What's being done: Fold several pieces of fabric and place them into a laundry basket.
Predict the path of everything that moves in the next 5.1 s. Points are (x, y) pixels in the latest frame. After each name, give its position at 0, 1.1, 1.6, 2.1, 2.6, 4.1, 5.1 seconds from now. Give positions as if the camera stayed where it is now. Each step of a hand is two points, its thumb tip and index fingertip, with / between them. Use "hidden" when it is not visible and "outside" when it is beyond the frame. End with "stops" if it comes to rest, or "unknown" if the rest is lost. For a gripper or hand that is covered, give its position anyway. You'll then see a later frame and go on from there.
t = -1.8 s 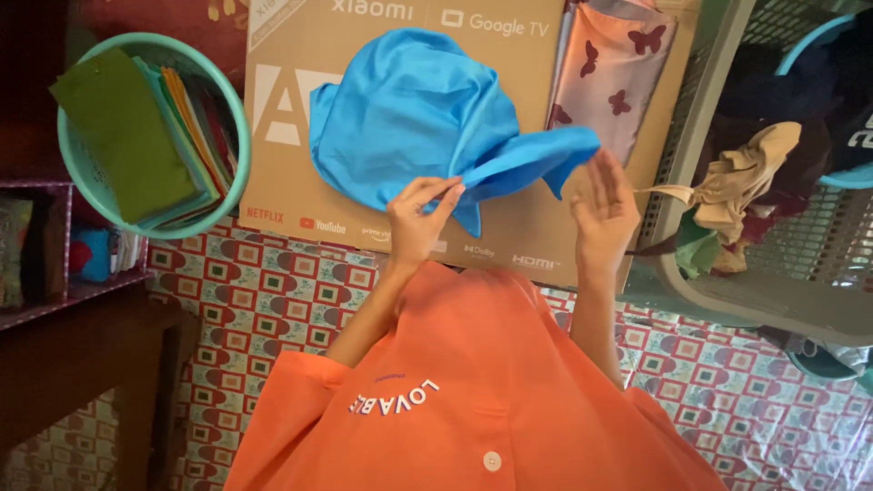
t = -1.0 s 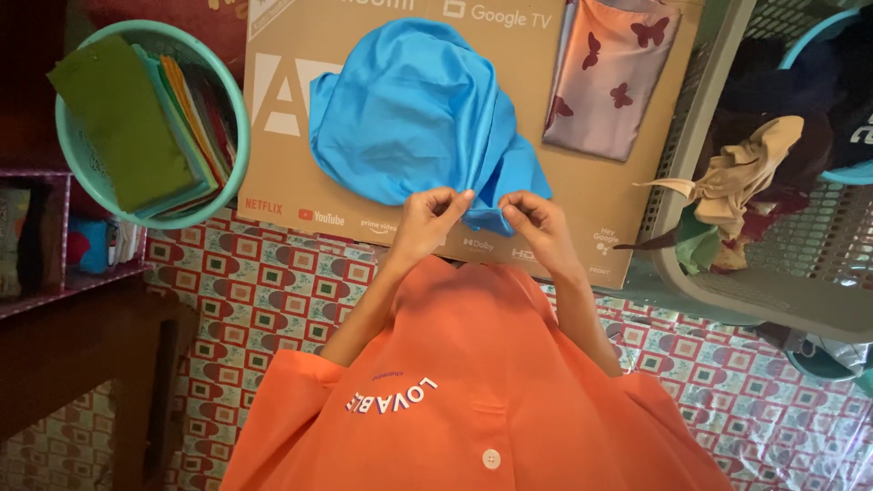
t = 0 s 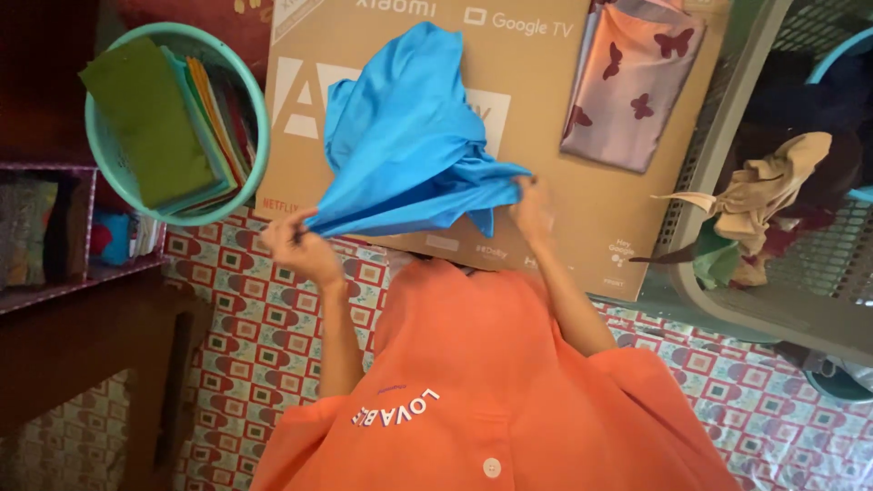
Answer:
bright blue satin fabric: (409, 143) (417, 150) (497, 158) (464, 162) stops
left hand: (300, 227)/(315, 210) (531, 211)/(540, 210) (347, 161)/(355, 150) (416, 181)/(406, 159) (499, 187)/(500, 182) (474, 195)/(483, 201) (469, 200)/(489, 198)
right hand: (518, 200)/(514, 181) (505, 204)/(498, 184) (679, 181)/(670, 154) (540, 206)/(540, 191) (500, 246)/(493, 225) (500, 227)/(508, 218) (494, 224)/(497, 213)

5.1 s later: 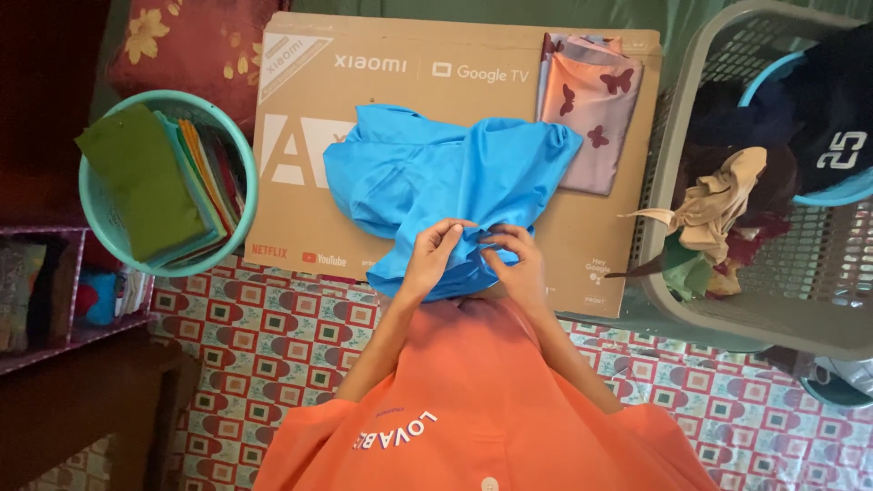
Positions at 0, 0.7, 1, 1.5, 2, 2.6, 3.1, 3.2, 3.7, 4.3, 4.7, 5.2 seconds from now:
bright blue satin fabric: (447, 191) (450, 192) (450, 197) (448, 196) (446, 193) (445, 193) (429, 208) (423, 206) (418, 192) (446, 192) (437, 191) (421, 201)
left hand: (457, 228)/(475, 226) (452, 224)/(467, 222) (445, 237)/(454, 233) (474, 261)/(489, 239) (475, 246)/(476, 236) (465, 249)/(470, 246) (340, 242)/(356, 240) (320, 248)/(336, 249) (320, 206)/(322, 203) (310, 186)/(323, 183) (438, 259)/(442, 241) (314, 226)/(318, 216)
right hand: (481, 250)/(484, 240) (490, 253)/(490, 242) (502, 250)/(503, 238) (484, 258)/(485, 248) (485, 258)/(495, 240) (468, 261)/(482, 230) (468, 256)/(467, 240) (465, 246)/(466, 237) (540, 169)/(536, 161) (551, 190)/(557, 181) (441, 255)/(437, 237) (493, 229)/(485, 211)

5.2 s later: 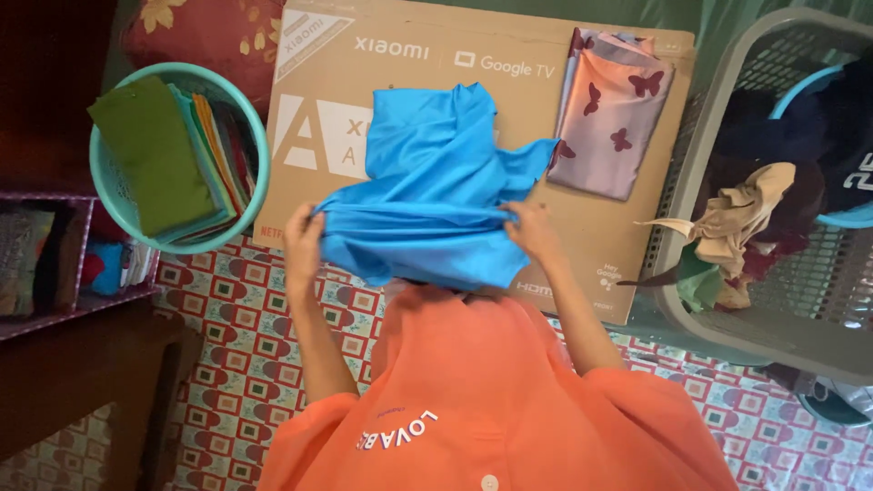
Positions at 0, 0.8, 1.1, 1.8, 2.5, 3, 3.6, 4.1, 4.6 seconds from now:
bright blue satin fabric: (434, 194) (436, 212) (449, 205) (455, 191) (444, 200) (446, 207) (461, 210) (460, 219) (439, 228)
left hand: (324, 215)/(328, 205) (274, 226)/(277, 224) (374, 197)/(354, 181) (461, 132)/(442, 107) (467, 215)/(469, 209) (434, 242)/(437, 240) (429, 240)/(424, 220) (416, 254)/(417, 256) (338, 261)/(340, 277)
right hand: (504, 224)/(497, 206) (560, 238)/(561, 228) (526, 213)/(529, 204) (481, 240)/(477, 236) (484, 206)/(476, 201) (454, 215)/(437, 202) (487, 215)/(496, 209) (459, 259)/(466, 242) (520, 235)/(517, 222)

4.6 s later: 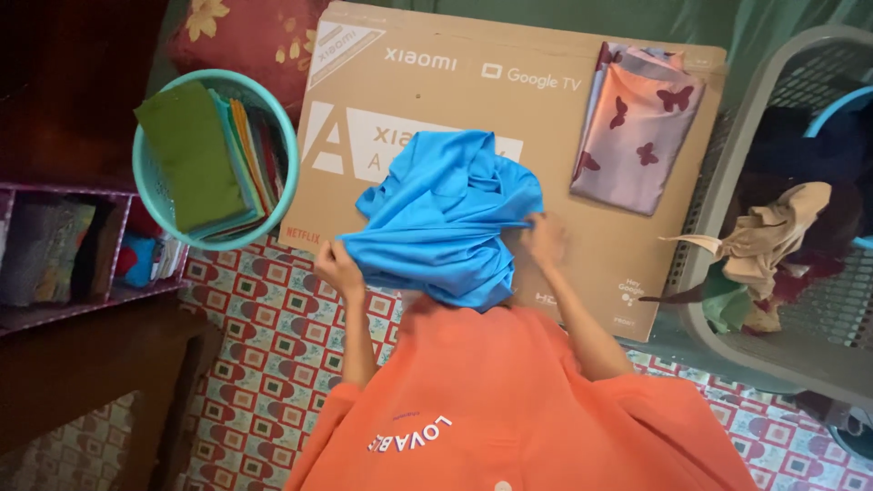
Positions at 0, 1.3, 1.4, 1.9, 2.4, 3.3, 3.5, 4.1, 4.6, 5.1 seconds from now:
bright blue satin fabric: (443, 221) (451, 221) (448, 223) (455, 222) (458, 220) (476, 197) (502, 199) (517, 152) (524, 152) (484, 146)
left hand: (342, 245)/(343, 261) (456, 231)/(461, 226) (448, 245)/(452, 241) (371, 178)/(373, 173) (413, 168)/(417, 162) (431, 247)/(403, 209) (435, 262)/(400, 217) (325, 124)/(312, 111) (339, 228)/(329, 201) (428, 161)/(418, 160)
right hand: (525, 235)/(522, 222) (482, 199)/(493, 169) (480, 199)/(496, 168) (511, 170)/(512, 167) (431, 225)/(427, 222) (666, 137)/(682, 140) (822, 159)/(827, 167) (864, 167)/outside outside (549, 145)/(542, 130)

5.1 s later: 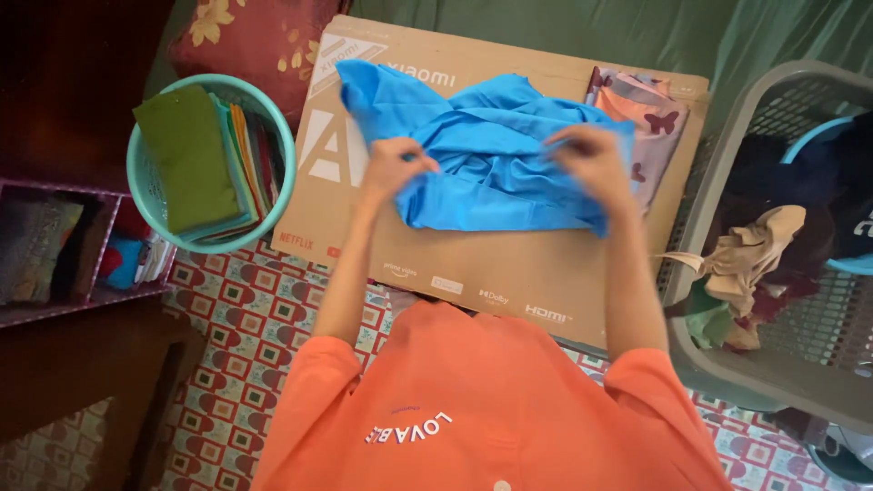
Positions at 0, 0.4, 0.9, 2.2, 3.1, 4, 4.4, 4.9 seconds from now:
bright blue satin fabric: (491, 153) (496, 148) (492, 146) (488, 146) (484, 148) (438, 156) (453, 164) (443, 162)
left hand: (433, 165)/(423, 164) (482, 209)/(477, 171) (450, 193)/(449, 168) (467, 226)/(468, 230) (467, 216)/(469, 218) (263, 119)/(249, 111) (247, 136)/(244, 134) (314, 154)/(304, 158)
right hand: (554, 155)/(549, 140) (468, 215)/(463, 203) (478, 218)/(475, 208) (485, 228)/(483, 195) (479, 219)/(495, 205) (487, 228)/(495, 234) (566, 192)/(580, 157) (498, 189)/(502, 170)

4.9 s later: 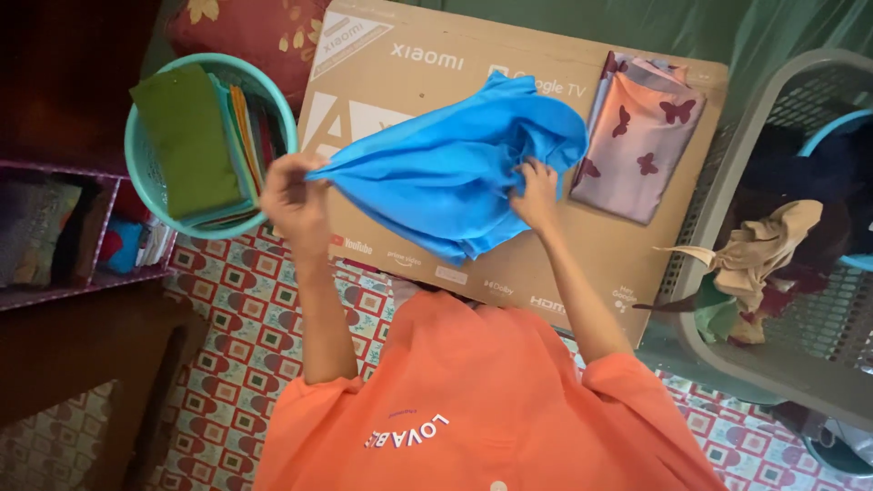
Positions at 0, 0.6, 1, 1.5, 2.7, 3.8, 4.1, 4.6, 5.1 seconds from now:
bright blue satin fabric: (457, 166) (470, 119) (521, 46) (473, 146) (477, 156) (504, 141) stops
left hand: (326, 163)/(316, 167) (230, 130)/(231, 128) (181, 95)/(176, 84) (330, 192)/(326, 189) (455, 231)/(462, 226) (486, 263)/(469, 224) (484, 263)/(468, 224) (485, 263)/(470, 223) (479, 261)/(463, 223)
right hand: (512, 190)/(516, 171) (692, 41)/(691, 28) (861, 74)/outside (565, 247)/(568, 235) (502, 267)/(507, 254) (501, 178)/(516, 153) (485, 193)/(494, 169) (485, 178)/(489, 172) (524, 209)/(528, 207)

